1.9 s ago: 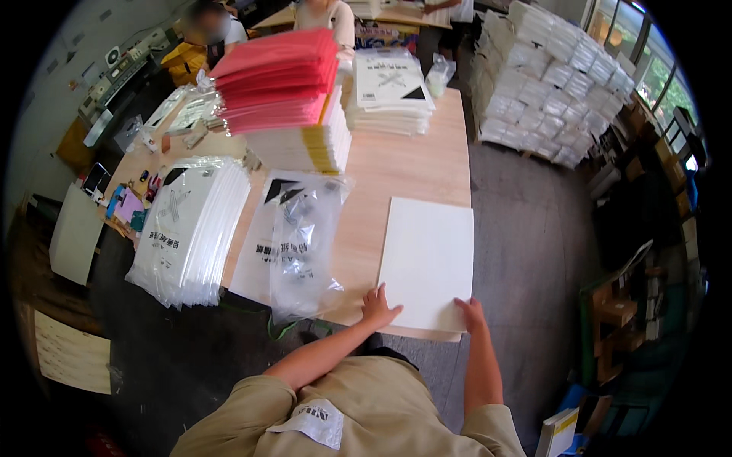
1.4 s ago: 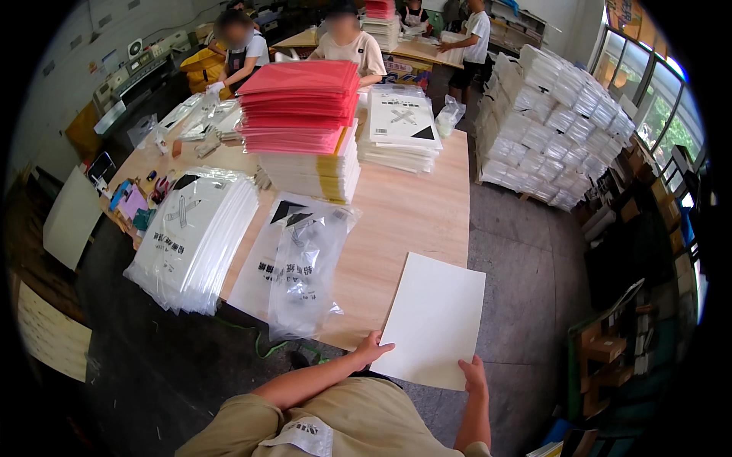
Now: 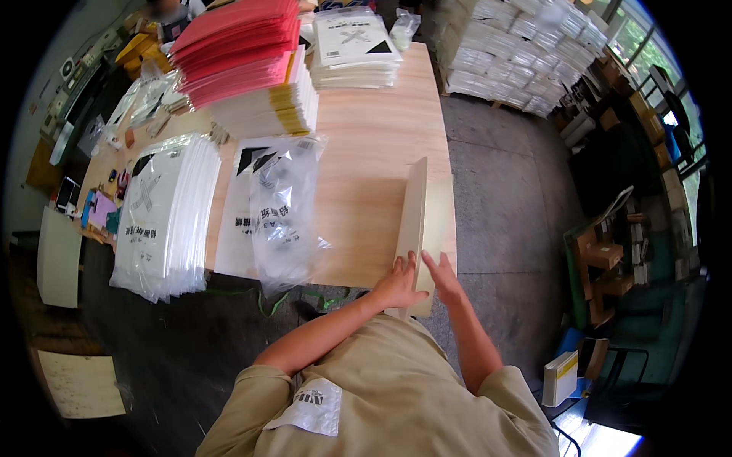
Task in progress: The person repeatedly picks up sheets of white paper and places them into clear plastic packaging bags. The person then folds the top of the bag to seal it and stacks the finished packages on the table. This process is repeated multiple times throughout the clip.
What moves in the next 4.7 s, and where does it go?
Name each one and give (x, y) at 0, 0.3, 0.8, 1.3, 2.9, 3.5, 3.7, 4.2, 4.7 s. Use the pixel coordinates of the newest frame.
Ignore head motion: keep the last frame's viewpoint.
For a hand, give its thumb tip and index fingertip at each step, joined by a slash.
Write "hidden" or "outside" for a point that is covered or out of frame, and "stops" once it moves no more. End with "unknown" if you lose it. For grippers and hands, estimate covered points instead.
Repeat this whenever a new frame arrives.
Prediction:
white paper sheets: (421, 234) (414, 235) (396, 209) (452, 211) (369, 205) (342, 220) (342, 226) (349, 221) (367, 222)
clear printed plastic bag: (286, 211) (286, 211) (286, 211) (286, 211) (354, 198) (341, 207) (342, 215) (349, 211) (368, 210)
left hand: (425, 294)/(410, 252) (420, 297)/(412, 257) (400, 243)/(387, 206) (314, 274)/(278, 243) (406, 272)/(404, 242) (364, 279)/(366, 251) (339, 281)/(312, 257) (325, 271)/(315, 255) (332, 267)/(328, 252)
right hand: (422, 253)/(429, 250) (418, 261)/(426, 252) (421, 259)/(422, 238) (468, 268)/(470, 255) (383, 257)/(394, 245) (364, 239)/(375, 216) (365, 248)/(385, 221) (373, 250)/(387, 217) (391, 265)/(397, 234)

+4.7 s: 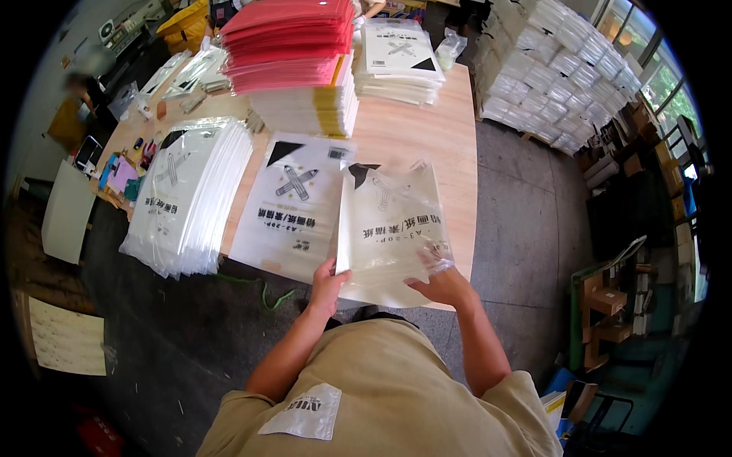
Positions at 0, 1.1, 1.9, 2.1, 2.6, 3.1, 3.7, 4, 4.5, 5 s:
white paper sheets: (392, 234) (414, 235) (417, 218) (422, 222) (418, 240) (415, 243) (418, 245) (421, 245) (292, 199) (169, 189)
clear printed plastic bag: (393, 223) (417, 227) (417, 218) (422, 222) (417, 243) (414, 246) (417, 249) (419, 249) (291, 204) (169, 193)
left hand: (350, 272)/(348, 257) (366, 267)/(365, 256) (375, 263)/(374, 258) (374, 266)/(372, 260) (370, 273)/(369, 265) (362, 282)/(363, 275) (366, 280)/(362, 280) (371, 274)/(365, 264) (240, 287)/(235, 270) (132, 240)/(129, 231)
right hand: (408, 280)/(419, 251) (433, 288)/(440, 267) (458, 275)/(456, 255) (446, 293)/(454, 267) (461, 293)/(455, 301) (447, 311)/(444, 299) (452, 296)/(442, 296) (456, 293)/(457, 278) (382, 271)/(390, 246) (196, 228)/(205, 221)

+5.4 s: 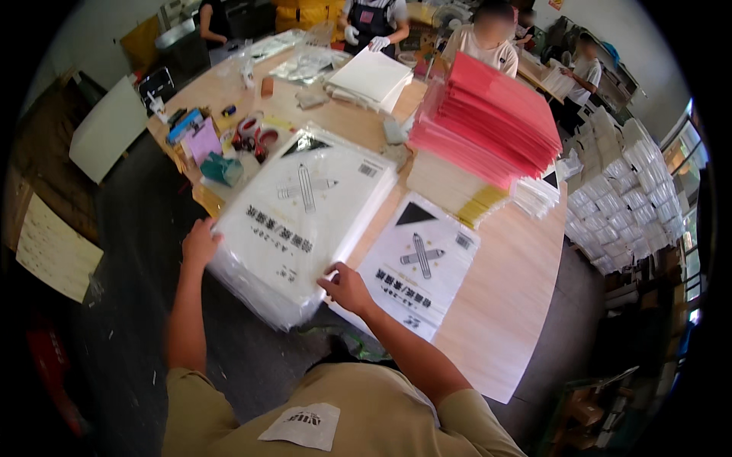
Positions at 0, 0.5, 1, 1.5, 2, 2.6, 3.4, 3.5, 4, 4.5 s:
left hand: (220, 236)/(212, 220) (259, 212)/(236, 195) (251, 205)/(231, 190) (378, 315)/(384, 295) (372, 341)/(378, 316) (325, 396)/(319, 385) (291, 416)/(292, 412) (287, 423)/(287, 419) (295, 402)/(293, 400) (293, 425)/(292, 421)
right hand: (321, 282)/(328, 278) (444, 343)/(463, 335) unknown

